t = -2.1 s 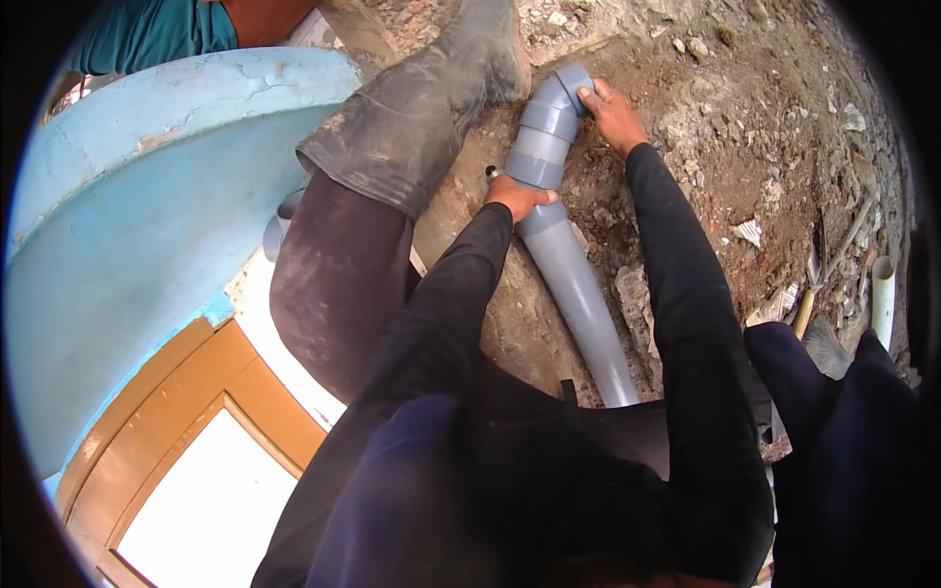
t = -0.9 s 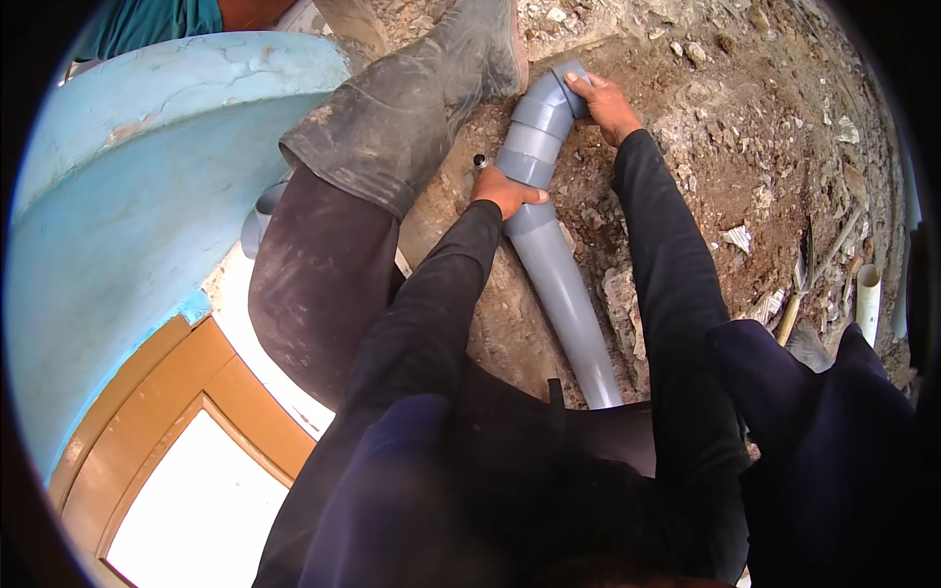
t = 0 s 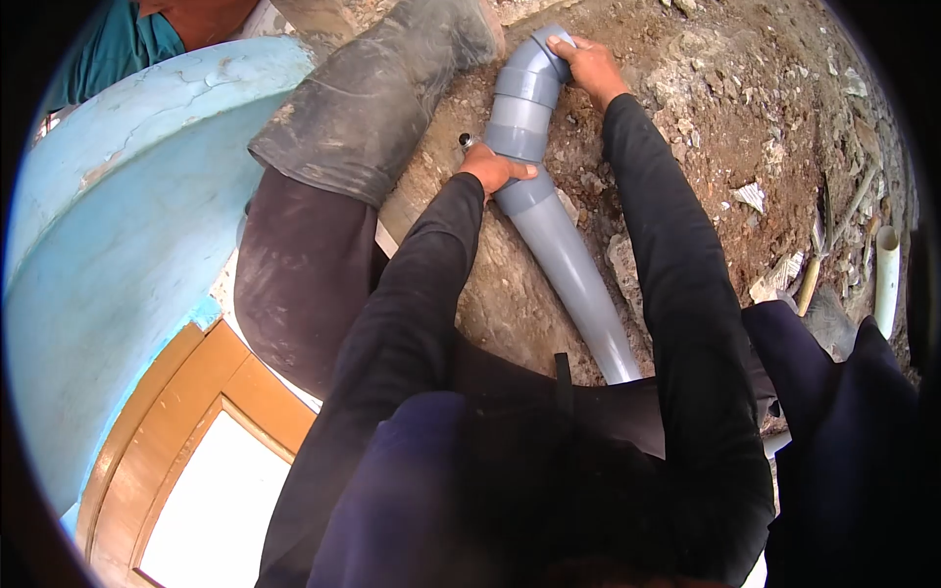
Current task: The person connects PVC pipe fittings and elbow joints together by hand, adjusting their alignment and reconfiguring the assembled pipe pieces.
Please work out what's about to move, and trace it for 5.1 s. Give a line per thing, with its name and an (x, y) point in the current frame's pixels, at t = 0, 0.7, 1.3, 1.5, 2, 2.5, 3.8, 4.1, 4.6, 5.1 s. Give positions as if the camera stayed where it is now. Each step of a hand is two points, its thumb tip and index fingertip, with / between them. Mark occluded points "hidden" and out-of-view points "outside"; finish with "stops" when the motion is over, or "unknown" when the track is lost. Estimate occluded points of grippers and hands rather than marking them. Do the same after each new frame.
left hand: (536, 172)/(520, 152) (486, 124)/(486, 154) (480, 127)/(489, 154) (481, 126)/(489, 151) (499, 126)/(484, 150) (542, 162)/(502, 141) outside outside (199, 523)/(139, 434) (100, 214)/(140, 144)
right hand: (549, 40)/(554, 41) (551, 41)/(554, 40) (556, 56)/(549, 50) (560, 56)/(551, 52) (565, 44)/(554, 39) (554, 56)/(554, 48) outside outside (754, 402)/(759, 382) (736, 392)/(753, 372)

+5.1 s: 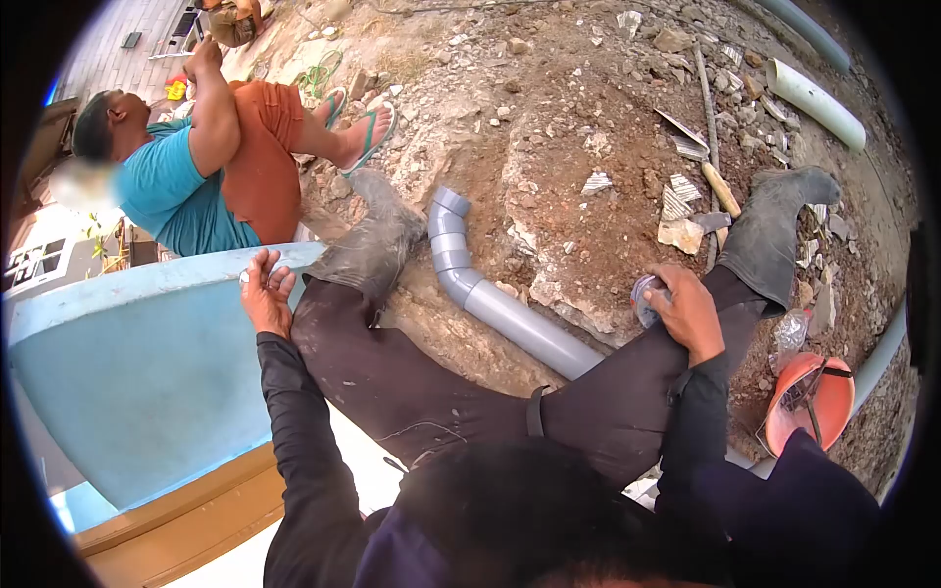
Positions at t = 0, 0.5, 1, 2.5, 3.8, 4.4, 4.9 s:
left hand: (251, 260)/(263, 252) (272, 234)/(277, 235) (287, 240)/(288, 238) (362, 289)/(350, 274) (467, 264)/(450, 264) stops
right hand: (652, 296)/(655, 270) (675, 290)/(680, 248) (669, 281)/(673, 251) (615, 263)/(629, 239) (437, 196)/(448, 200) stops

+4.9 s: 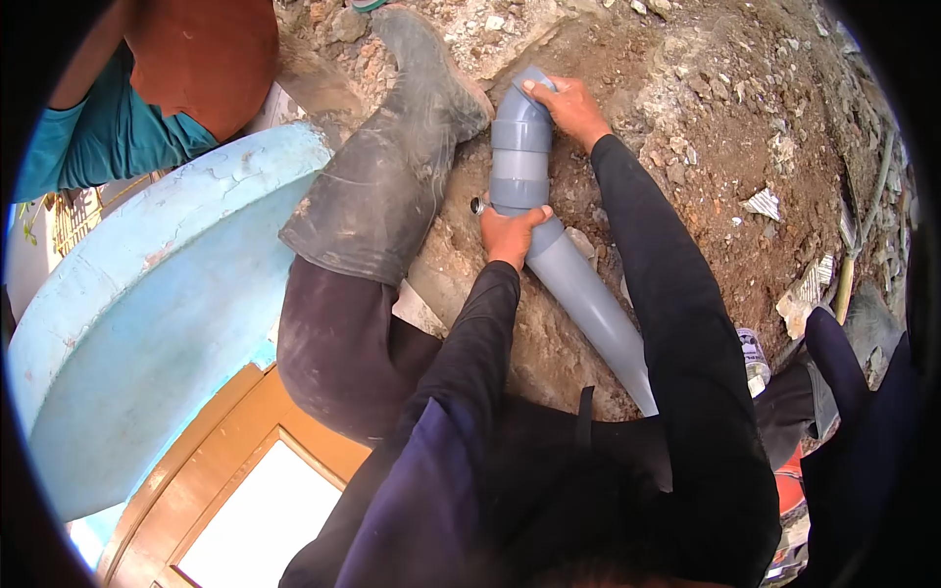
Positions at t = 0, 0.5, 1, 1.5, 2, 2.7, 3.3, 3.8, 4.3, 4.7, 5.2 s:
grey PVC elbow fitting: (523, 113) (523, 112) (520, 110) (523, 107) (644, 70) (728, 532) outside outside outside outside outside
grey PVC elbow with short pipe stub: (519, 197) (518, 196) (517, 194) (516, 189) (569, 185) (578, 521) (533, 564) (512, 568) (508, 571) (505, 574) (502, 578)
left hand: (545, 211)/(519, 195) (545, 211)/(518, 194) (545, 206)/(517, 189) (544, 209)/(518, 187) (589, 221)/(567, 166) (553, 538)/(589, 478) (509, 574)/(555, 524) (489, 574)/(532, 532) (483, 574)/(522, 535) unknown
right hand: (525, 86)/(533, 91) (524, 87)/(533, 90) (524, 82)/(529, 87) (529, 78)/(535, 83) (657, 70)/(649, 61) (734, 559)/(759, 517) outside outside outside outside outside

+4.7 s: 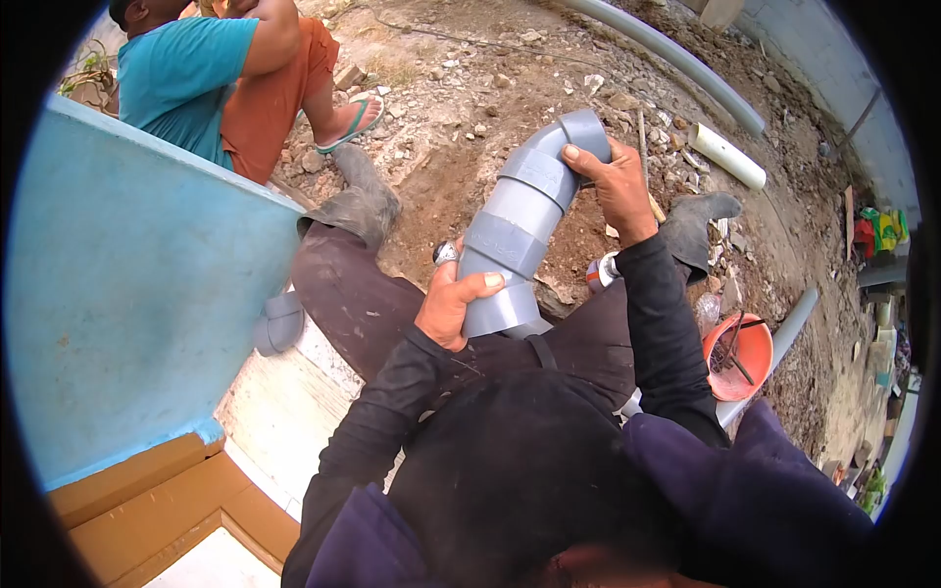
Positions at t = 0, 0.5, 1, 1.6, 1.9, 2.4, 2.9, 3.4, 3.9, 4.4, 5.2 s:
grey PVC elbow fitting: (553, 159) (556, 158) (577, 154) (556, 177) (545, 184) (531, 189) (521, 192) (518, 183) (520, 155) (544, 155) (545, 157)
grey PVC elbow with short pipe stub: (505, 253) (504, 254) (493, 263) (499, 267) (496, 273) (490, 274) (483, 274) (480, 271) (473, 272) (497, 275) (495, 270)
right hand: (570, 148)/(567, 149) (571, 150)/(567, 148) (594, 142)/(591, 138) (567, 172)/(563, 173) (555, 183)/(551, 182) (540, 185)/(539, 188) (533, 189)/(530, 188) (532, 180)/(529, 178) (655, 97)/(618, 78) (574, 60)/(524, 87) (562, 83)/(540, 104)

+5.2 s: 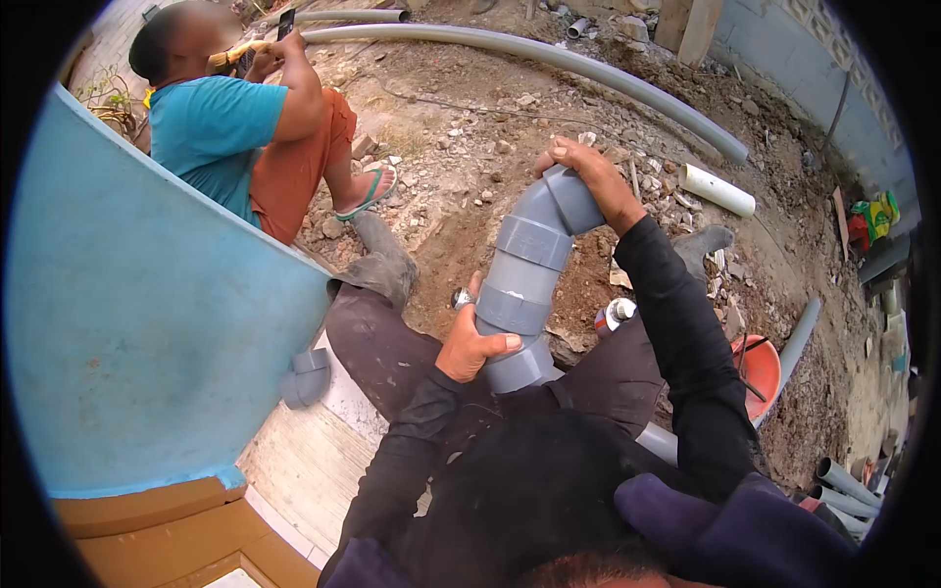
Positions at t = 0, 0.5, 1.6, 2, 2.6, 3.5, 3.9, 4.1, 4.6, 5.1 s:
grey PVC elbow fitting: (548, 216) (524, 220) (538, 242) (538, 241) (537, 252) (524, 249) (527, 252) (546, 258) (560, 271) (563, 264)
left hand: (513, 340)/(503, 288) (498, 336)/(496, 309) (511, 345)/(518, 315) (516, 345)/(521, 313) (515, 338)/(515, 315) (510, 320)/(512, 317) (514, 326)/(514, 321) (522, 339)/(520, 323) (478, 319)/(482, 326) (475, 327)/(482, 322)

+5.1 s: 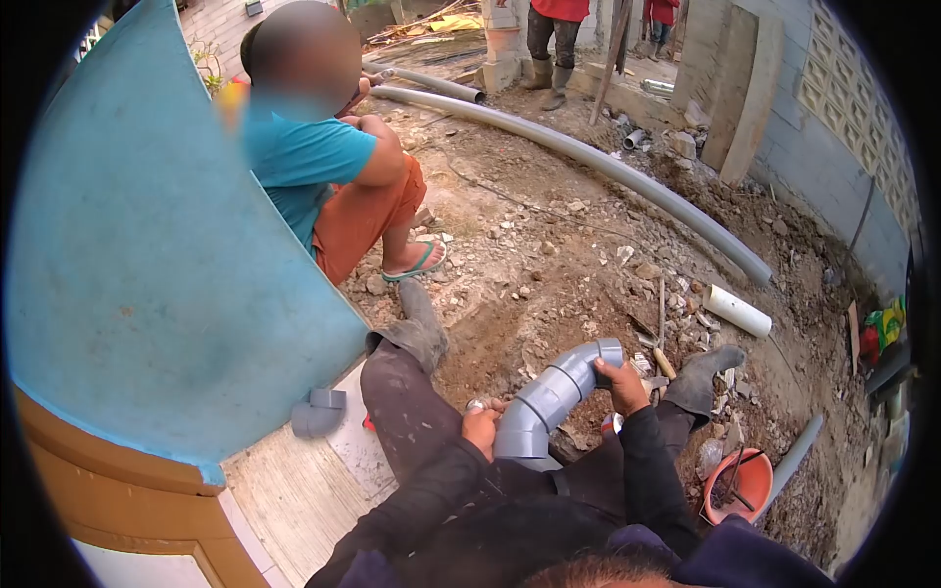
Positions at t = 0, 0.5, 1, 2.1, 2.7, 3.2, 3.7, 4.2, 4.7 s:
grey PVC elbow fitting: (587, 365) (577, 338) (543, 319) (569, 329) (573, 328) (572, 339) (579, 343) (581, 347) (588, 348)
left hand: (496, 407)/(503, 403) (529, 432)/(543, 399) (512, 417)/(525, 398) (499, 393)/(524, 382) (504, 396)/(524, 396) (521, 429)/(541, 405) (526, 427)/(543, 410) stops
right hand: (599, 360)/(592, 359) (598, 328)/(605, 313) (716, 198)/(716, 134) (576, 335)/(576, 342) (583, 332)/(580, 338) (581, 340)/(579, 345) (587, 343)/(583, 350) (589, 345)/(586, 353) (594, 349)/(587, 354)

